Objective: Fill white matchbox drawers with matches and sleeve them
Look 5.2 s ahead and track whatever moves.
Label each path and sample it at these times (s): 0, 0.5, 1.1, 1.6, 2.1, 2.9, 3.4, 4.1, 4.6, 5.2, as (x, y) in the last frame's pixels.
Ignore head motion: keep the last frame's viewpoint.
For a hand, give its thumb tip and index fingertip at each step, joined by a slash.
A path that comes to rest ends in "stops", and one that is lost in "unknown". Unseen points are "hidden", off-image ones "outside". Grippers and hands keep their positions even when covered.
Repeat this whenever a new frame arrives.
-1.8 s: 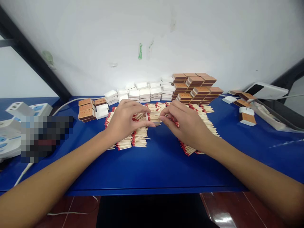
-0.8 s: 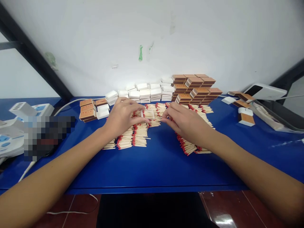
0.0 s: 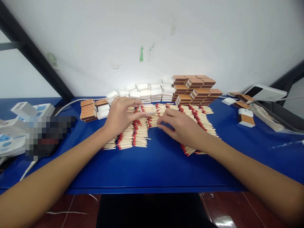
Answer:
white matchbox drawer: (149, 110) (149, 110) (149, 111) (149, 114) (153, 117) (149, 111) (149, 115) (154, 118) (152, 115) (149, 110)
left hand: (151, 114)/(143, 106) (151, 117)/(144, 107) (150, 118)/(144, 108) (150, 122)/(146, 111) (156, 125)/(150, 113) (150, 117)/(144, 108) (150, 121)/(145, 111) (158, 127)/(152, 115) (154, 123)/(149, 111) (151, 116)/(144, 108)
right hand: (161, 124)/(160, 126) (161, 126)/(162, 128) (159, 126)/(159, 128) (163, 121)/(164, 124) (162, 118)/(161, 120) (158, 126)/(156, 127) (161, 123)/(161, 125) (162, 117)/(161, 119) (162, 117)/(161, 119) (159, 125)/(157, 127)

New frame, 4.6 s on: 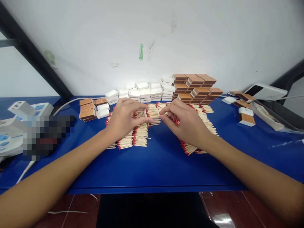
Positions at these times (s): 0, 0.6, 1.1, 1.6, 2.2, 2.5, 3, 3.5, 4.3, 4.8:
white matchbox drawer: (152, 114) (149, 109) (149, 111) (151, 115) (149, 109) (149, 110) (149, 110) (149, 112) (155, 119) (156, 121)
left hand: (154, 122)/(149, 110) (151, 115)/(144, 107) (151, 116)/(145, 108) (153, 122)/(148, 111) (151, 116)/(145, 107) (151, 116)/(144, 107) (150, 116)/(144, 108) (152, 117)/(145, 109) (157, 129)/(154, 115) (158, 130)/(154, 117)
right hand: (162, 116)/(161, 118) (159, 125)/(157, 127) (158, 125)/(158, 128) (162, 117)/(162, 120) (159, 121)/(158, 122) (158, 125)/(157, 126) (159, 125)/(159, 128) (160, 126)/(162, 130) (161, 118)/(161, 121) (160, 119)/(160, 120)

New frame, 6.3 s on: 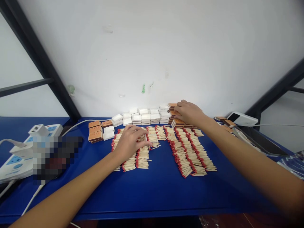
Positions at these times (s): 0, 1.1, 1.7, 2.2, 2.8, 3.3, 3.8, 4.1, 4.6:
white matchbox drawer: (152, 137) (151, 135) (152, 136) (153, 136) (154, 136) (158, 139) (157, 140) (157, 143) (160, 145)
brown matchbox sleeve: (177, 114) (165, 160) (164, 140) (166, 138) (168, 139) (168, 140) (168, 141) (166, 143) (166, 146)
left hand: (153, 144)/(148, 135) (151, 140)/(146, 132) (153, 141)/(148, 132) (154, 140)/(149, 133) (155, 139)/(151, 133) (157, 145)/(159, 137) (159, 146)/(161, 132) (163, 152)/(161, 133) (164, 154)/(163, 138)
right hand: (176, 115)/(177, 114) (165, 167)/(164, 161) (164, 144)/(165, 139) (165, 143)/(164, 134) (167, 141)/(165, 132) (168, 135)/(162, 130) (167, 137)/(161, 130) (166, 139)/(160, 131) (167, 141)/(159, 134)

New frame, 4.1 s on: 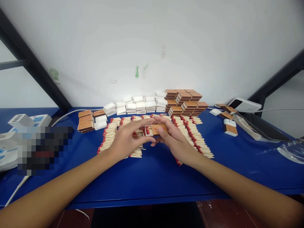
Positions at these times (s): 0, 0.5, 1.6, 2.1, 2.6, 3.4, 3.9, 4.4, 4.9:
brown matchbox sleeve: (158, 129) (157, 133) (83, 112) hidden hidden (87, 114) stops
white matchbox drawer: (101, 119) (101, 119) (101, 119) (101, 119) (115, 121) (145, 126) (148, 123) (145, 119) (146, 120)
left hand: (156, 140)/(154, 120) (157, 142)/(157, 125) (97, 111)/(89, 105) (108, 116)/(101, 115) unknown
right hand: (159, 126)/(153, 118) (160, 128)/(152, 121) (163, 128)/(155, 119) (164, 128)/(155, 122) (165, 125)/(158, 124) (157, 126)/(154, 119) (159, 126)/(158, 126) (172, 122)/(171, 125) (171, 125)/(172, 127)

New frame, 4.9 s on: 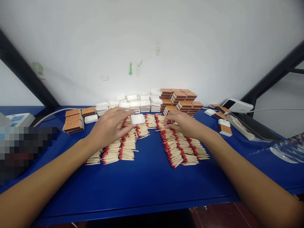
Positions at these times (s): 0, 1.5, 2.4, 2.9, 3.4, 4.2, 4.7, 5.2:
white matchbox drawer: (138, 119) (150, 133) (141, 120) (147, 125) (142, 120) (148, 128) (149, 132) (149, 133)
left hand: (134, 124)/(137, 113) (147, 139)/(151, 125) (138, 126)/(137, 113) (144, 132)/(145, 118) (139, 126)/(139, 115) (147, 134)/(148, 120) (147, 139)/(150, 124) (147, 139)/(149, 124)
right hand: (165, 125)/(166, 127) (157, 133)/(155, 136) (159, 130)/(162, 131) (156, 123)/(156, 125) (155, 135)/(157, 136) (151, 127)/(151, 130) (151, 135)/(152, 137) (152, 136)/(152, 137)

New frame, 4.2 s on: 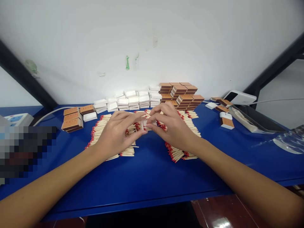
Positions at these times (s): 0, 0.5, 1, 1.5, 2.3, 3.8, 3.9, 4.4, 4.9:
white matchbox drawer: (148, 125) (148, 129) (149, 129) (149, 130) (139, 114) (142, 118) (142, 118) (143, 119) (148, 124)
left hand: (146, 131)/(147, 116) (147, 135)/(149, 121) (147, 136)/(149, 121) (147, 136)/(149, 120) (137, 119)/(133, 106) (139, 124)/(140, 110) (139, 124)/(140, 111) (140, 125)/(141, 111) (148, 131)/(147, 115)
right hand: (150, 124)/(150, 127) (151, 132)/(151, 133) (152, 132)/(152, 134) (152, 131)/(152, 133) (147, 134)/(147, 135) (151, 129)/(152, 132) (153, 126)/(154, 131) (155, 121)/(155, 124) (151, 121)/(151, 125)

